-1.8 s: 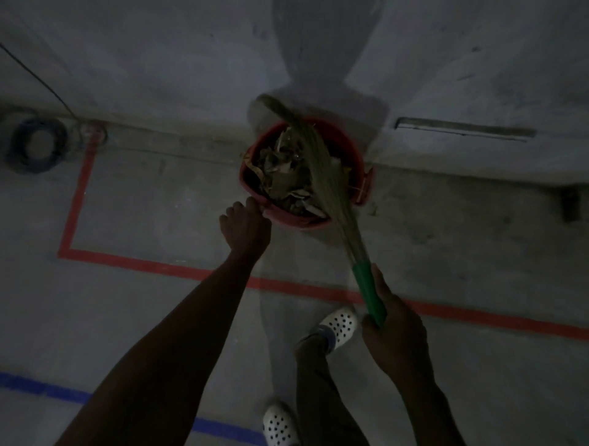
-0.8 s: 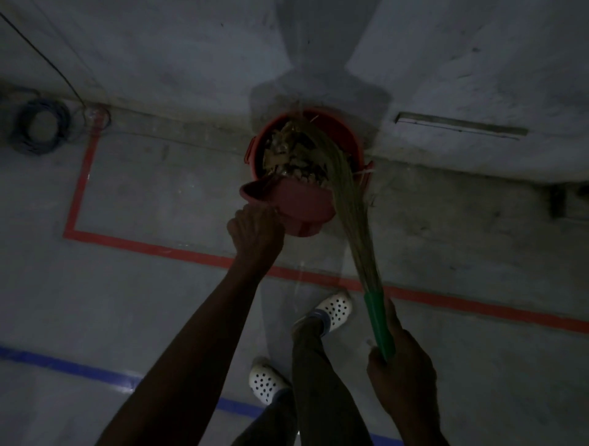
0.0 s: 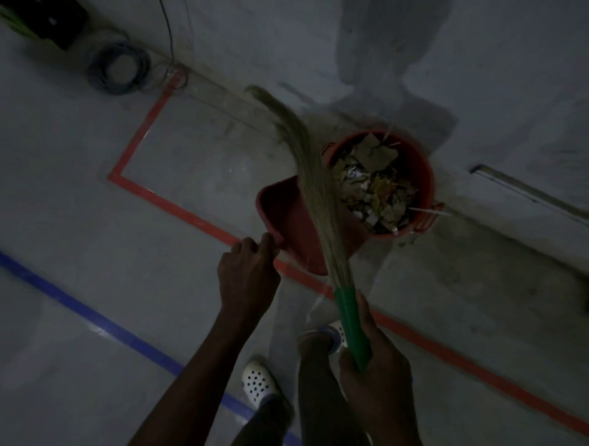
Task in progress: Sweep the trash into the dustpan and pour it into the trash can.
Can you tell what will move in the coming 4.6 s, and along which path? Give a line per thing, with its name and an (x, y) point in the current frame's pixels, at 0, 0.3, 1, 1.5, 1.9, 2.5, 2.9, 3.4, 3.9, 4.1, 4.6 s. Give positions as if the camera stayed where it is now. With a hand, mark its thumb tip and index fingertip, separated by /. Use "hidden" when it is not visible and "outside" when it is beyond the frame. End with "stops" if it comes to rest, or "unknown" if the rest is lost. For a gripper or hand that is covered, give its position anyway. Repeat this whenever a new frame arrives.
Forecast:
red plastic dustpan: (299, 225) (267, 240) (205, 293) (192, 284) (180, 287) (170, 261) (149, 337) (142, 430) outside outside outside
grass broom with green handle: (343, 285) (329, 270) (289, 253) (267, 287) (239, 245) (237, 194) (181, 299) (153, 345) (150, 438) outside outside
bent white strip: hidden hidden hidden (135, 241) (107, 251) (107, 251) (37, 301) (60, 371) outside stops
left hand: (267, 250)/(264, 241) (229, 282)/(226, 270) (185, 353)/(182, 334) (176, 334)/(171, 323) (168, 335)/(162, 325) (165, 301)/(159, 298) (161, 378)/(152, 379) outside outside outside outside
right hand: (340, 354)/(363, 292) (328, 326)/(341, 270) (291, 288)/(292, 264) (269, 323)/(272, 290) (238, 272)/(247, 257) (237, 216)/(243, 201) (205, 318)/(193, 294) (168, 361)/(170, 338) outside/(155, 425) outside/(186, 443) outside

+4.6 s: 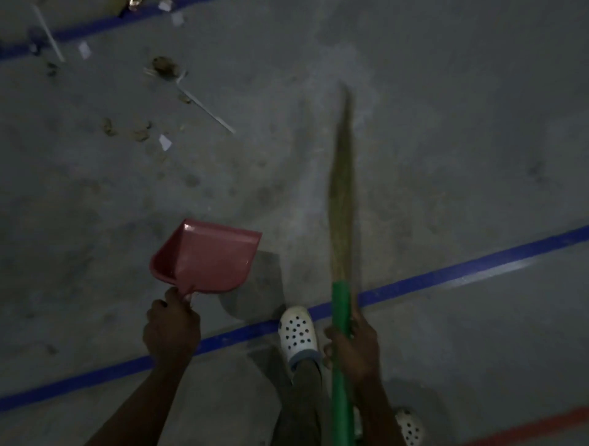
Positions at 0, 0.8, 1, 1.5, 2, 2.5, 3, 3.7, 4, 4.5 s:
red plastic dustpan: (207, 257) (100, 430) outside outside outside (164, 428) outside outside outside outside
grass broom with green handle: (341, 282) (207, 394) outside (244, 397) (226, 363) (226, 311) (83, 438) outside outside outside
left hand: (189, 319)/(177, 308) outside outside outside outside outside outside outside outside outside
right hand: (328, 336)/(348, 299) (247, 436)/(224, 380) outside/(250, 429) (289, 428)/(259, 388) (251, 384)/(247, 366) (247, 334)/(242, 301) (120, 445)/(86, 424) outside/(45, 433) outside outside

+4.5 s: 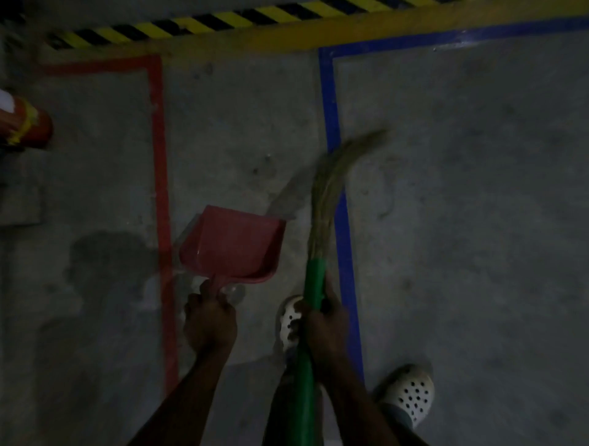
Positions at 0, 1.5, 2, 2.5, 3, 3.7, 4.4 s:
red plastic dustpan: (234, 246) (583, 158) outside outside outside outside outside
grass broom with green handle: (316, 260) outside outside outside outside outside outside
left hand: (219, 302)/(212, 288) (532, 175)/(532, 159) outside outside outside outside outside
right hand: (297, 312)/(313, 277) outside outside outside outside outside outside

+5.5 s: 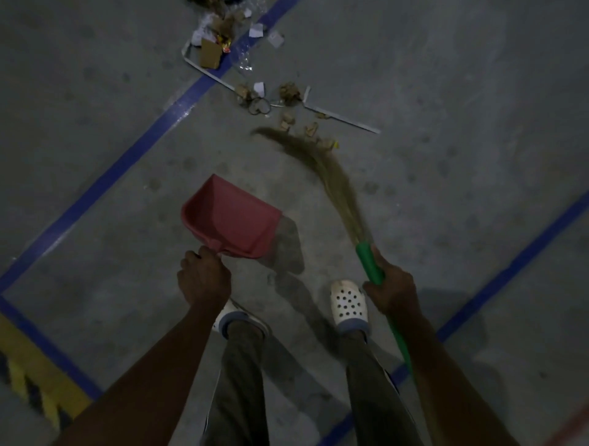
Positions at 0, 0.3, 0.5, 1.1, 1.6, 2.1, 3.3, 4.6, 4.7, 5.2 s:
red plastic dustpan: (231, 218) (244, 217) (247, 215) (212, 210) (208, 193) (125, 180) outside outside outside outside
grass broom with green handle: (363, 245) (389, 295) (406, 287) (260, 234) (322, 209) (269, 280) outside (41, 51) (43, 47) (9, 54)
bent white strip: (206, 73) (206, 73) (206, 73) (206, 73) (206, 73) (206, 73) (206, 73) (206, 73) (211, 65) (182, 38)
pile of paper, cardboard and wrapper scraps: (219, 33) (219, 33) (219, 33) (219, 33) (219, 33) (219, 33) (213, 15) (230, 24) stops
left hand: (216, 267)/(206, 267) (231, 271)/(222, 270) (228, 266)/(219, 264) (181, 261)/(173, 256) (179, 240)/(169, 233) (88, 230)/(80, 222) outside outside outside outside
right hand: (366, 293)/(378, 251) (387, 349)/(404, 298) (395, 337)/(404, 306) (239, 287)/(243, 277) (308, 240)/(312, 232) (237, 314)/(258, 294) outside (2, 65)/(32, 62) (1, 67)/(43, 59) outside/(13, 70)

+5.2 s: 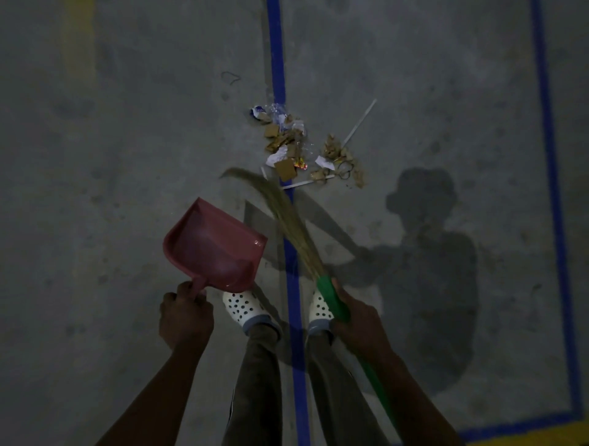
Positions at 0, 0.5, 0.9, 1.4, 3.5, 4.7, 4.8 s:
red plastic dustpan: (214, 246) (205, 218) (226, 202) (258, 166) (251, 135) (254, 140) (252, 140)
grass broom with green handle: (323, 278) (398, 221) (337, 230) (316, 230) (283, 205) (297, 211) (287, 204)
bent white strip: (296, 185) (296, 185) (296, 185) (296, 185) (265, 179) (277, 180) (277, 180)
pile of paper, cardboard and wrapper scraps: (290, 144) (290, 144) (290, 144) (290, 144) (287, 142) (267, 119) (265, 119)
left hand: (200, 300)/(191, 290) (170, 277)/(165, 259) (197, 215)/(195, 210) (232, 182)/(228, 178) (211, 120)/(214, 112) (215, 127)/(224, 121) (212, 127)/(221, 120)
right hand: (327, 320)/(334, 283) (391, 259)/(402, 235) (314, 243)/(328, 237) (295, 247)/(319, 240) (263, 223)/(286, 211) (279, 229)/(300, 218) (271, 224)/(290, 215)

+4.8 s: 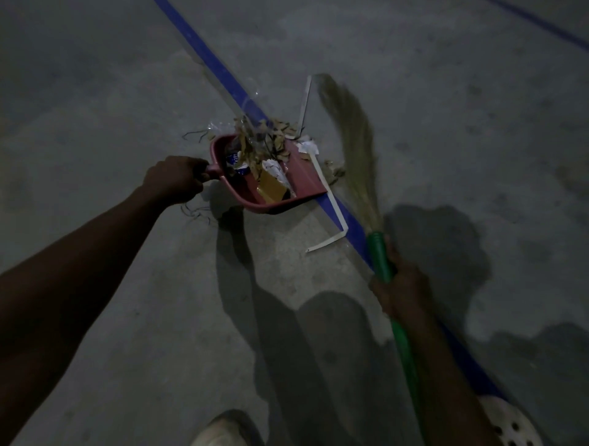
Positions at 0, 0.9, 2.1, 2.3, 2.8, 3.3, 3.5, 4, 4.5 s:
red plastic dustpan: (264, 174) (233, 192) (165, 167) (167, 165) (163, 168) (167, 170) (158, 175) (163, 177) (165, 181)
grass broom with green handle: (375, 234) (370, 224) (282, 214) (253, 218) (251, 217) (272, 211) (280, 239) (276, 229) (293, 242)
bent white strip: (305, 106) (201, 121) (195, 111) (186, 111) (163, 112) (149, 117) (145, 121) (130, 126) (134, 127)
bent white strip: (334, 204) (286, 208) (214, 171) (197, 169) (195, 174) (184, 177) (182, 180) (196, 179) (198, 178)
pile of paper, cardboard and wrapper scraps: (262, 159) (225, 177) (174, 161) (177, 159) (174, 162) (172, 161) (168, 164) (169, 166) (167, 171)
left hand: (195, 181)/(206, 168) (159, 206)/(169, 188) (90, 179)/(96, 167) (93, 177)/(98, 165) (95, 183)/(100, 170) (102, 192)/(101, 184) (108, 194)/(104, 186) (104, 198)/(106, 188) (101, 209)/(108, 200)
right hand: (372, 282)/(389, 248) (369, 282)/(389, 223) (280, 262)/(295, 217) (268, 269)/(279, 221) (263, 265)/(268, 214) (283, 254)/(288, 217) (309, 290)/(291, 231) (304, 295)/(292, 230) (316, 290)/(306, 235)

